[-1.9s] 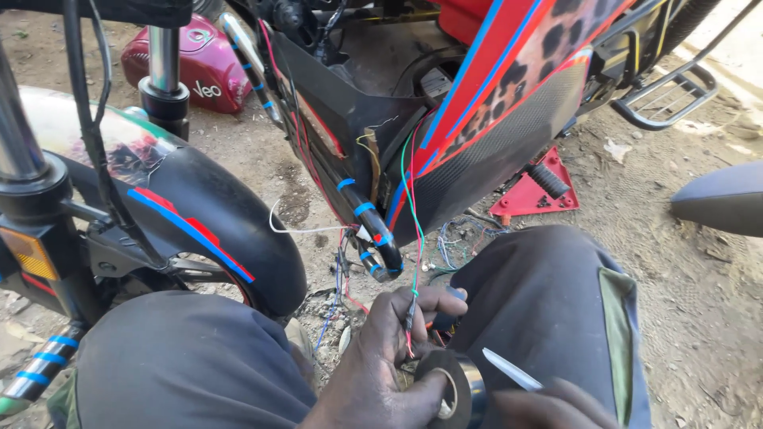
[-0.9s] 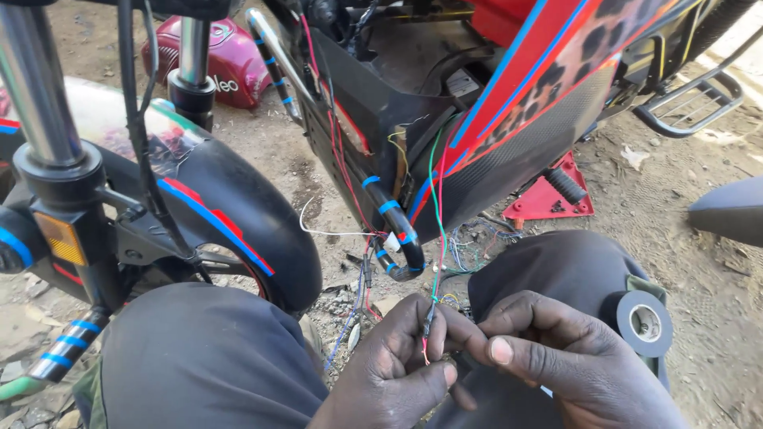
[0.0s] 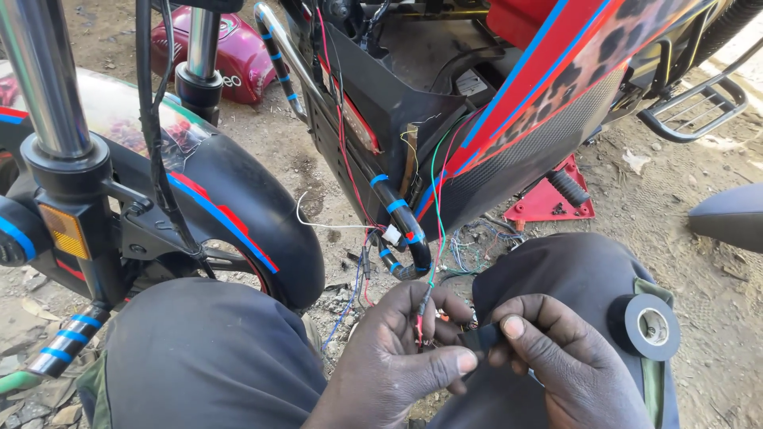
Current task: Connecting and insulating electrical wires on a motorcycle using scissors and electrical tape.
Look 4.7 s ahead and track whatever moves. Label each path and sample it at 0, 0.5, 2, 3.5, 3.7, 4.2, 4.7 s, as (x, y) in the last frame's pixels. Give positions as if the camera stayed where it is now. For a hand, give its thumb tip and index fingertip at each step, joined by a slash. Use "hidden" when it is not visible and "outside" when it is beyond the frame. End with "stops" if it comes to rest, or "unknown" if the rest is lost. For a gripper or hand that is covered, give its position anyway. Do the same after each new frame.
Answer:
red and green spliced wires: (422, 313) (443, 323) (434, 341) (422, 333) (422, 337) (425, 343) (428, 342)
short strip of black tape: (480, 338) (477, 355) (441, 318) (449, 361) (448, 370) (439, 368) (434, 366)
left hand: (469, 356)/(463, 316) (464, 364)/(449, 355) (439, 369)/(432, 366) (412, 357)/(404, 357) (413, 372)/(409, 356) (414, 378)/(405, 347) (420, 381)/(403, 343)
right hand: (512, 326)/(497, 316) (488, 368)/(474, 337) (450, 334)/(427, 319) (459, 370)/(449, 368) (452, 378)/(456, 398) (447, 379)/(478, 397) (446, 375)/(462, 399)

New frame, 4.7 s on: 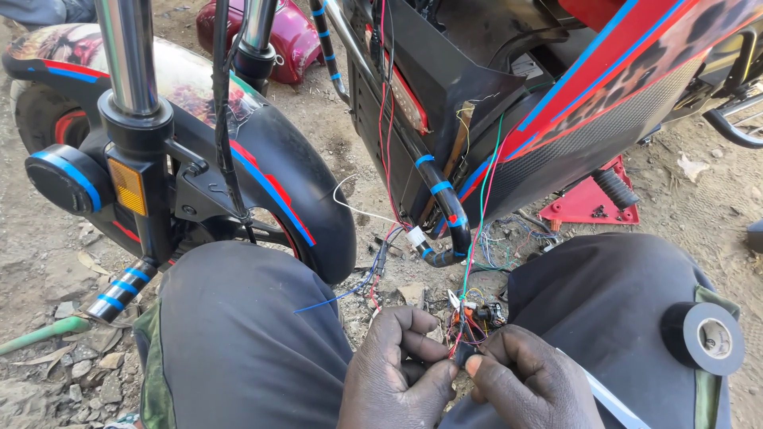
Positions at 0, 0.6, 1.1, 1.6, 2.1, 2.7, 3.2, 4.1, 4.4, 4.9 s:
red and green spliced wires: (459, 330) (464, 332) (464, 332) (464, 332) (472, 330) (458, 329) (469, 325) (452, 327) (452, 330) (436, 326)
short strip of black tape: (464, 354) (458, 345) (457, 349) (465, 357) (471, 365) (445, 342) (439, 339) (442, 345) (447, 349) (434, 344)
left hand: (449, 367)/(433, 327) (464, 372)/(441, 328) (459, 374)/(455, 355) (452, 375)/(452, 355) (454, 363)/(463, 355) (441, 360)/(432, 365) (435, 354)/(433, 360) (431, 357)/(441, 346) (431, 363)/(434, 345) (421, 358)/(421, 354)
right hand: (475, 364)/(491, 389) (465, 352)/(474, 381) (465, 359)/(472, 389) (469, 366)/(465, 365) (479, 373)/(481, 378) (475, 359)/(464, 334) (449, 349)/(453, 340) (447, 368)/(436, 328) (457, 361)/(459, 358) (452, 356)/(443, 338)

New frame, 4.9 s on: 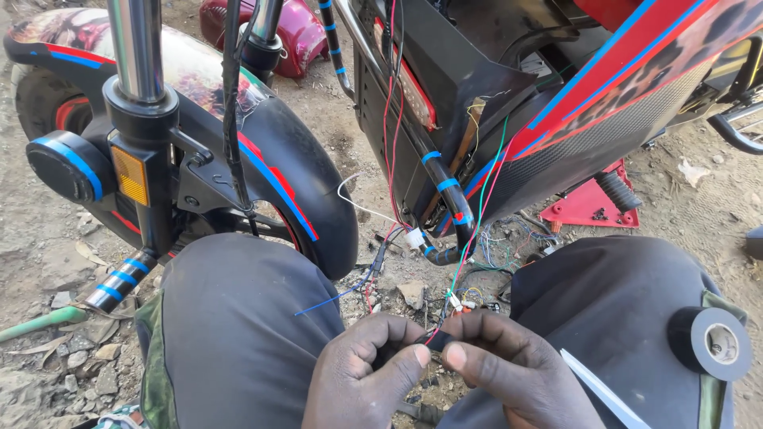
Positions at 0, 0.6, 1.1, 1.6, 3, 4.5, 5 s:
red and green spliced wires: (440, 323) (455, 328) (449, 324) (448, 318) (434, 322) (447, 324) (463, 325)
short strip of black tape: (438, 341) (453, 346) (439, 343) (437, 338) (434, 341) hidden hidden
left hand: (425, 354)/(425, 351) (439, 346)/(437, 336) (438, 361)/(427, 370) (432, 359)/(425, 370) (421, 358)/(414, 365) (446, 381)/(431, 391) (455, 395)/(443, 390)
right hand: (456, 353)/(446, 335) (456, 352)/(469, 365) (446, 348)/(458, 352) (456, 331)/(434, 306) (442, 341)/(430, 334) (448, 350)/(432, 346) (450, 354)/(453, 363)

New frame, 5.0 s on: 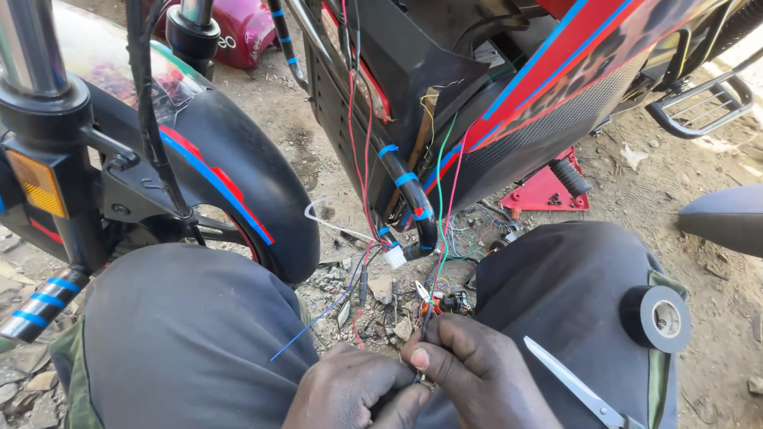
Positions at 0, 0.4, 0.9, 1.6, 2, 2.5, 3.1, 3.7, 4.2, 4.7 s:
black electrical tape roll: (659, 318) (644, 311) (427, 374) (373, 356) (374, 357) (374, 357) (370, 352) (383, 366) (380, 369) (399, 391)
red and green spliced wires: (426, 324) (400, 260) stops
left hand: (424, 393)/(411, 389) (390, 351)/(351, 345) (413, 364)/(435, 355) (376, 332)/(395, 312) (375, 336)/(391, 314) (377, 336)/(395, 328) (368, 328)/(389, 315) (386, 344)/(404, 334) (407, 380)/(407, 314) (418, 361)/(425, 324)
right hand: (416, 352)/(421, 360) (631, 341)/(653, 292) (447, 402)/(441, 329) (425, 360)/(417, 338) (417, 355)/(414, 347) (416, 371)/(417, 348) (422, 353)/(417, 338) (444, 359)/(445, 359) (427, 351)/(440, 363) (473, 316)/(473, 325)

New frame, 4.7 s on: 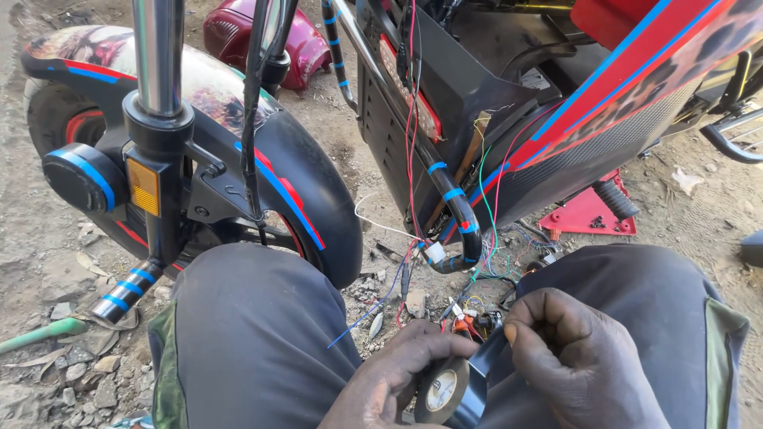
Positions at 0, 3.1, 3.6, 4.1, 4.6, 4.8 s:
black electrical tape roll: (448, 391) (461, 425) (462, 428) outside (504, 417) (513, 421)
red and green spliced wires: (457, 300) (472, 333) (474, 336) (470, 335) (472, 303) (480, 311)
short strip of black tape: (492, 349) (483, 397) (486, 397) (486, 389) (500, 345) (512, 356)
left hand: (460, 370)/(466, 337) (499, 402)/(499, 377) (501, 403)/(505, 373) (517, 381)/(511, 366) (557, 384)/(533, 361) (583, 401)/(550, 375)

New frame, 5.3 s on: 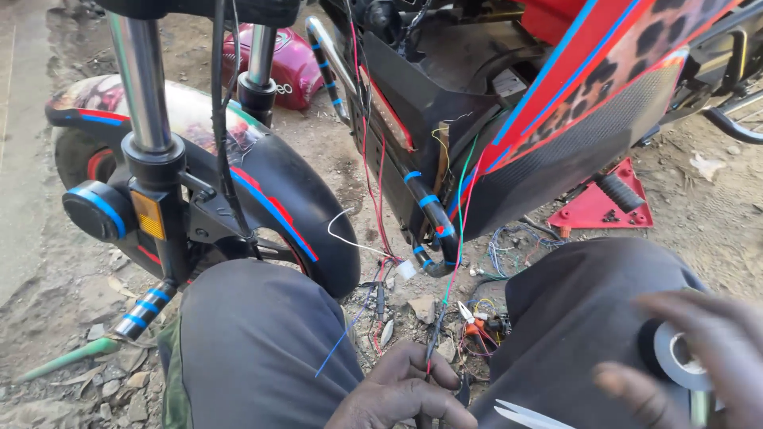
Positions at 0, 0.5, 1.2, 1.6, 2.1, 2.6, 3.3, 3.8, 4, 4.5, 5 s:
red and green spliced wires: (436, 331) (411, 342) (405, 343) (408, 338) (399, 332) (401, 330) (398, 336) (405, 333) stops
short strip of black tape: (464, 387) (440, 404) (433, 405) (411, 349) (389, 352) (395, 354) (385, 361) (380, 344) (380, 340) (403, 357) (392, 357)
left hand: (465, 424)/(445, 394) outside (425, 410)/(391, 361) (389, 373)/(394, 360) (380, 369)/(387, 345) (383, 370)/(383, 346) (378, 366)/(372, 368) (373, 372)/(370, 372) (380, 376)/(351, 363) (384, 370)/(393, 362) (372, 370)/(375, 356)
right hand: (598, 380)/(631, 305) (463, 399)/(477, 384) (448, 414)/(437, 388) (424, 352)/(424, 346) (409, 358)/(398, 353) (410, 357)/(399, 352) (406, 344)/(406, 366) (396, 350)/(415, 364) (399, 349)/(422, 363) (423, 359)/(401, 329) (405, 354)/(428, 371)

